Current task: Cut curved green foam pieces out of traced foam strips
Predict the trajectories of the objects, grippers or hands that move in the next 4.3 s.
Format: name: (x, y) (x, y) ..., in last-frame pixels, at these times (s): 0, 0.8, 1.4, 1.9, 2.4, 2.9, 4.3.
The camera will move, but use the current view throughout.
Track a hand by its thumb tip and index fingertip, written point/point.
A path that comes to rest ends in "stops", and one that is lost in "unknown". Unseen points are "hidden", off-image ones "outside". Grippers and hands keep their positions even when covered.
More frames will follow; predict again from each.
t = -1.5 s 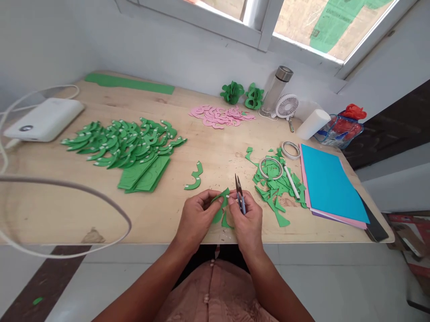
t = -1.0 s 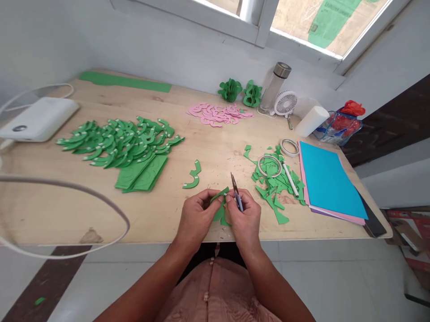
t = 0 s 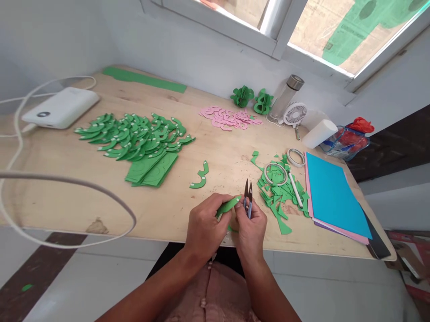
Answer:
blue-handled thread snips: (249, 198) (247, 197) (243, 197) (241, 198) (239, 198) (241, 199) (246, 197)

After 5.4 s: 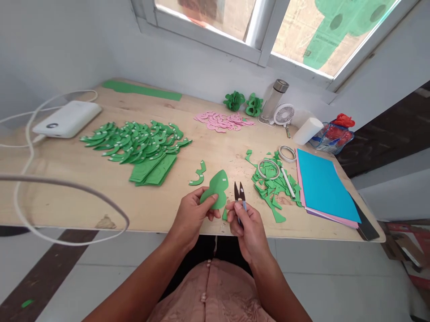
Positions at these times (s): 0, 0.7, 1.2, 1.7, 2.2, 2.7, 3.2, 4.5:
blue-handled thread snips: (240, 199) (246, 194) (246, 188) (242, 191) (249, 197) (248, 196) (247, 211) (242, 199)
folded green foam piece with traced lines: (216, 190) (222, 188) (227, 185) (218, 183) (232, 197) (230, 196) (239, 194) (246, 218)
left hand: (222, 194)/(219, 196) (230, 197)/(227, 195) (229, 199)/(230, 203) (226, 193)/(224, 197) (221, 199)/(229, 195) (228, 201)/(230, 201) (243, 205)/(238, 205) (227, 216)/(242, 212)
right hand: (236, 203)/(228, 209) (232, 199)/(234, 199) (232, 194)/(237, 198) (231, 195)/(232, 201) (237, 199)/(240, 204) (238, 202)/(238, 204) (235, 210)/(236, 216) (234, 217)/(239, 223)

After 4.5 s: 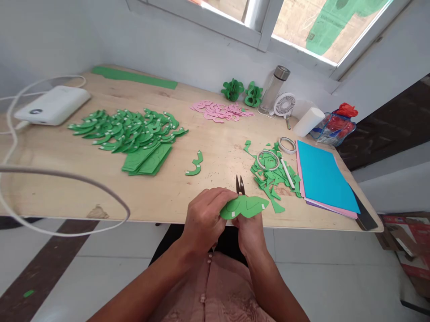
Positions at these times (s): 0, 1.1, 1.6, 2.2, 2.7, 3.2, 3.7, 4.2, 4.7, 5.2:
blue-handled thread snips: (241, 189) (241, 189) (240, 190) (242, 206) (241, 209) (237, 191) (240, 194) (246, 192) (245, 193) (239, 199)
folded green foam piece with traced lines: (244, 207) (242, 208) (239, 206) (240, 196) (240, 200) (240, 206) (238, 214) (227, 202) (230, 202) (225, 209)
left hand: (224, 205)/(240, 201) (221, 205)/(235, 200) (226, 204)/(236, 202) (232, 199)/(241, 190) (227, 199)/(239, 193) (226, 200)/(236, 200) (226, 209)/(237, 205) (228, 211)/(226, 213) (212, 194)/(220, 194) (227, 189)/(234, 190)
right hand: (232, 207)/(237, 212) (231, 206)/(233, 208) (230, 206)/(235, 213) (231, 202)/(234, 214) (230, 203)/(233, 216) (229, 206)/(233, 219) (230, 207)/(228, 207) (240, 198)/(238, 208) (231, 203)/(235, 209) (225, 204)/(231, 212)

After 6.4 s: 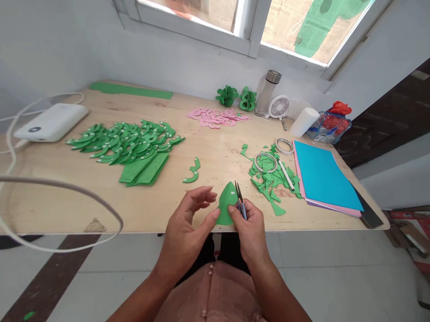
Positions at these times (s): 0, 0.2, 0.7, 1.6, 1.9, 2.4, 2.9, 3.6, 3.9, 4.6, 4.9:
blue-handled thread snips: (241, 200) (240, 200) (258, 194) (245, 200) (242, 202) (240, 202) (254, 197) (236, 207) (239, 205) (240, 199) (242, 198)
folded green foam piece with traced lines: (227, 203) (226, 203) (224, 206) (216, 211) (213, 212) (212, 213) (216, 208) (215, 194) (218, 194) (215, 189) (219, 189)
left hand: (216, 210)/(212, 191) (218, 212)/(209, 186) (215, 213)/(219, 192) (212, 213)/(229, 202) (212, 213)/(230, 202) (211, 214)/(228, 204) (208, 210)/(214, 191) (220, 197)/(210, 188) (222, 205)/(217, 201) (219, 200)/(215, 200) (215, 202)/(216, 194)
right hand: (228, 206)/(231, 211) (227, 205)/(230, 211) (243, 197)/(241, 197) (237, 206)/(232, 202) (238, 208)/(231, 204) (238, 206)/(232, 205) (242, 200)/(242, 201) (224, 212)/(224, 213) (227, 210)/(226, 212) (227, 203)/(228, 206) (229, 201)/(230, 204)

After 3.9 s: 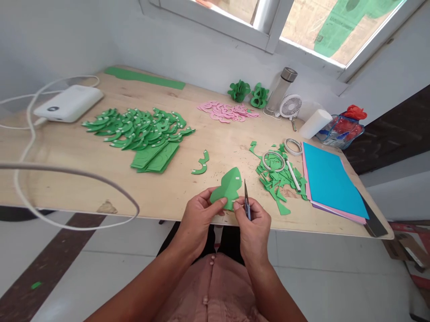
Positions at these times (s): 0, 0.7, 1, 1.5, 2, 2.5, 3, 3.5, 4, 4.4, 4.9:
left hand: (232, 199)/(226, 195) (228, 193)/(224, 194) (226, 195)/(225, 187) (228, 195)/(230, 192) (225, 192)/(226, 193) (226, 193)/(224, 195) (227, 193)/(223, 195) (227, 196)/(224, 195) (230, 198)/(225, 195) stops

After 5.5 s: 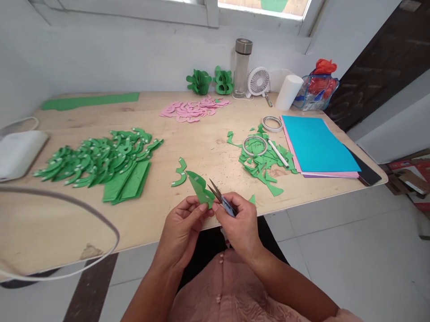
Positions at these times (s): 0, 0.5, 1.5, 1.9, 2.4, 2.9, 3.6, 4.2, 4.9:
blue-handled thread snips: (222, 199) (222, 199) (224, 200) (226, 200) (229, 205) (227, 217) (224, 220) (227, 216) (226, 175)
folded green foam piece with traced lines: (201, 190) (200, 191) (200, 195) (198, 197) (204, 209) (207, 229) (204, 236) (207, 231) (181, 186)
left hand: (211, 205)/(206, 201) (214, 205)/(210, 203) (210, 209)/(209, 207) (213, 211)/(211, 209) (207, 209)/(205, 214) (200, 218)/(199, 222) (191, 228)/(190, 235) (187, 219)/(190, 224) (194, 190)/(196, 193)
right hand: (214, 206)/(214, 207) (216, 207)/(215, 210) (216, 205)/(214, 210) (213, 208)/(214, 207) (215, 215)/(220, 219) (215, 229)/(221, 231) (214, 234)/(219, 237) (217, 227)/(225, 232) (222, 175)/(216, 184)

